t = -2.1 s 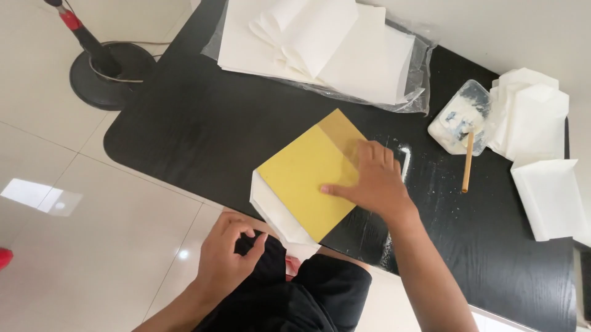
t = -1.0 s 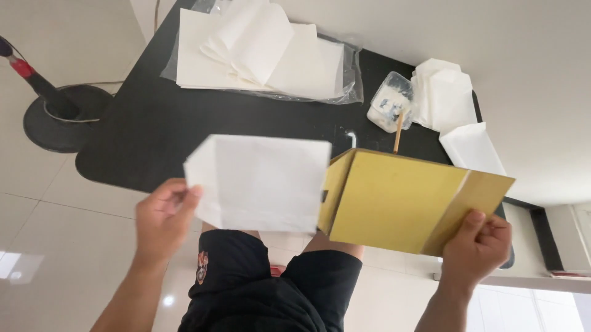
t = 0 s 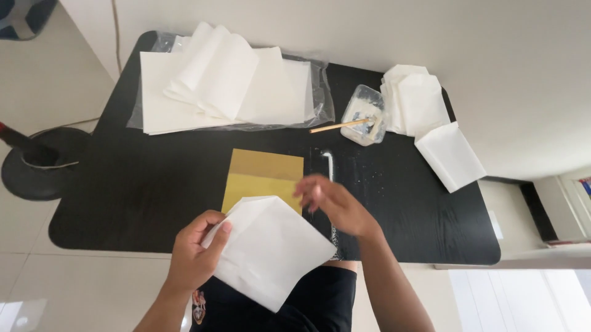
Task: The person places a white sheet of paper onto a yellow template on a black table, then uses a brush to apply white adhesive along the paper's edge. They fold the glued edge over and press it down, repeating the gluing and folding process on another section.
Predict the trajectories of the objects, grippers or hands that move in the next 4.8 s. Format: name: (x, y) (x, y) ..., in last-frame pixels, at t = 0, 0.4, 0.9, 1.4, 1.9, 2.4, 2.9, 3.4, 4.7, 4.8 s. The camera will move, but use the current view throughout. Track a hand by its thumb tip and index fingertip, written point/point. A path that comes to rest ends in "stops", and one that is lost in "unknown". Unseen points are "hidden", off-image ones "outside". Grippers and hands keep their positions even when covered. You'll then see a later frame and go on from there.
yellow cardboard template: (263, 184) (263, 184) (263, 184) (263, 184) (263, 184) (267, 194) (271, 226) (270, 219) (275, 188) (274, 189)
white paper envelope: (272, 251) (387, 217) (433, 156) (442, 107) (411, 97) (412, 103) stops
left hand: (228, 225)/(230, 234) (291, 226)/(292, 218) (256, 208)/(251, 214) (261, 212)/(255, 218) (242, 215)/(240, 216) (253, 213)/(222, 189) (229, 202)/(223, 191) (276, 235)/(257, 203) (278, 176)/(258, 145) (257, 150)/(251, 129)
right hand: (316, 188)/(296, 190) (427, 220)/(420, 217) (445, 156)/(457, 160) (467, 115)/(476, 111) (425, 106)/(439, 109) (352, 189)/(352, 185) (322, 211)/(312, 205) (282, 222)/(293, 201) (278, 220)/(294, 194) (278, 221)/(294, 194)

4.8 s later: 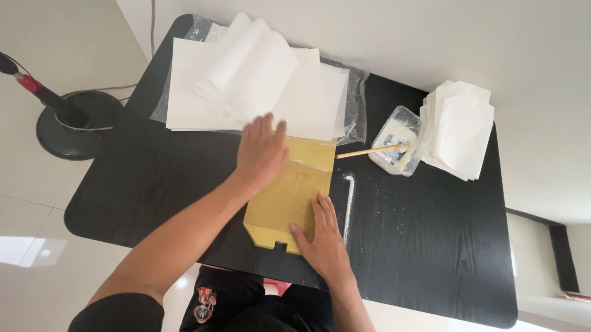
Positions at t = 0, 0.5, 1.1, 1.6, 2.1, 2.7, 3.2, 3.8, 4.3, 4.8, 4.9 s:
yellow cardboard template: (294, 192) (295, 189) (295, 189) (295, 189) (309, 178) (311, 169) (303, 183) (300, 184) stops
white sheet of paper: (259, 74) (259, 74) (290, 30) (212, 51) (198, 189) (221, 220) (236, 207) (252, 204) stops
left hand: (283, 146)/(281, 123) (281, 133)/(278, 125) (241, 41)/(243, 43) (181, 44)/(189, 39) (221, 241)/(213, 247) (240, 285)/(228, 288) (279, 254)/(276, 208) (278, 262)/(262, 196) (255, 255)/(251, 197) (251, 253)/(246, 195) (251, 253)/(247, 194)
right hand: (292, 225)/(314, 200) (294, 223)/(314, 199) (297, 224)/(313, 200) (298, 224)/(315, 199) (302, 242)/(303, 240) (346, 186)/(342, 177) (322, 222)/(319, 209) (312, 231)/(312, 231) (309, 230)/(311, 230) stops

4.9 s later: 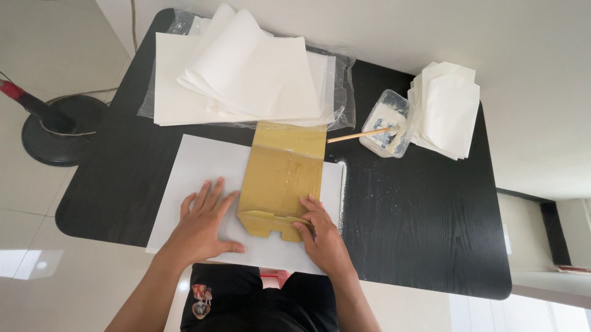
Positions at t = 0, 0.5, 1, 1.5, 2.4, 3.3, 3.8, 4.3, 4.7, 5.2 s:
yellow cardboard template: (284, 179) (286, 181) (286, 181) (287, 181) (287, 180) (298, 147) stops
white sheet of paper: (244, 203) (244, 203) (244, 203) (244, 203) (246, 200) (274, 205) (283, 209) stops
left hand: (244, 251)/(237, 193) (245, 249)/(236, 192) (245, 250)/(238, 192) (245, 249)/(238, 192) (224, 268)/(235, 196) (280, 209)/(265, 171) (291, 238)/(280, 191) (283, 240)/(282, 205) (285, 202)/(274, 159) (289, 208)/(280, 156)
right hand: (296, 225)/(300, 227) (299, 229)/(301, 231) (300, 230)/(300, 232) (299, 230)/(300, 209) (293, 235)/(301, 233) (296, 236)/(304, 216) (312, 216)/(312, 201) (306, 226)/(308, 204) stops

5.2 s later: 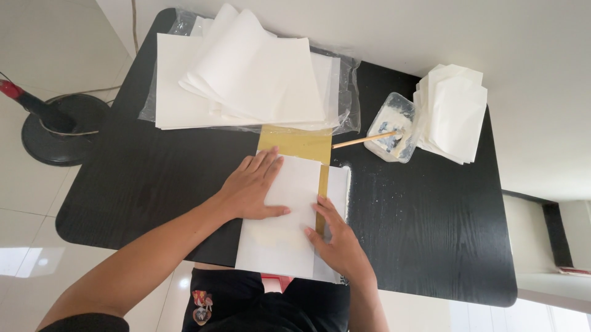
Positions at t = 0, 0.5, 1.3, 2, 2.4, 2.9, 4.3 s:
left hand: (290, 210)/(281, 158) (301, 220)/(310, 171) (294, 241)/(292, 198) (280, 246)/(280, 207) (292, 198)/(286, 161) (292, 198)/(286, 161) (292, 234)/(299, 176)
right hand: (307, 229)/(313, 205) (307, 231)/(312, 205) (306, 233)/(314, 204) (305, 234)/(313, 206) (315, 249)/(319, 206) (311, 252)/(317, 210) (323, 204)/(333, 179)

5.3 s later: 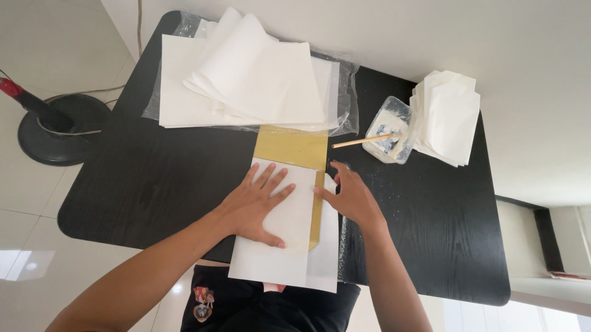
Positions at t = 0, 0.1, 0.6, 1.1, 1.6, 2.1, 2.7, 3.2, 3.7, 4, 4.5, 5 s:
wooden-handled glue brush: (365, 140) (365, 140) (365, 140) (365, 140) (365, 140) (365, 140) (365, 140) (365, 140) (365, 140) (365, 140) (364, 136) (475, 146)
right hand: (315, 190)/(333, 165) (321, 194)/(339, 169) (313, 197)/(320, 172) (315, 210)/(318, 183) (315, 234)/(326, 205) (299, 263)/(312, 233) (309, 242)/(312, 220) (318, 190)/(319, 170) (305, 280)/(320, 216) (345, 241)/(350, 206) (365, 140)/(363, 131) (459, 141)/(456, 143)

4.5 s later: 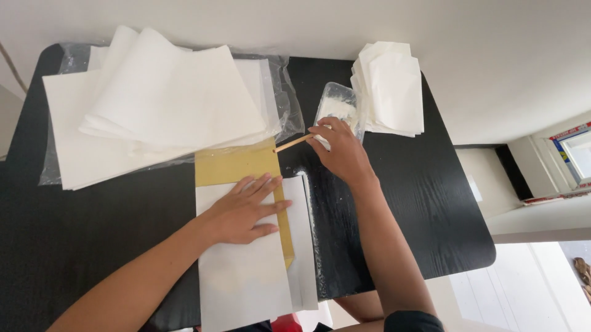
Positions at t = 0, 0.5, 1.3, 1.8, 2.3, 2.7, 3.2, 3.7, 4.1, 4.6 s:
wooden-handled glue brush: (308, 137) (410, 125) (411, 126) (414, 128) (413, 129) (418, 124) (425, 126) (409, 121) (382, 125) (369, 127)
left hand: (280, 229)/(288, 207) (282, 240)/(296, 211) (286, 240)/(300, 210) (286, 241)/(300, 211) (287, 240)/(301, 210) (288, 238)/(301, 208) (287, 237)/(294, 210) (288, 231)/(295, 206) (283, 229)/(292, 203) (283, 244)/(307, 237)
right hand: (312, 140)/(308, 131) (398, 120)/(396, 122) (399, 124)/(394, 125) (397, 124)/(398, 124) (398, 124)/(398, 125) (406, 119)/(405, 124) (419, 121)/(414, 122) (396, 125)/(389, 116) (353, 143)/(357, 117) (341, 151)/(338, 134)

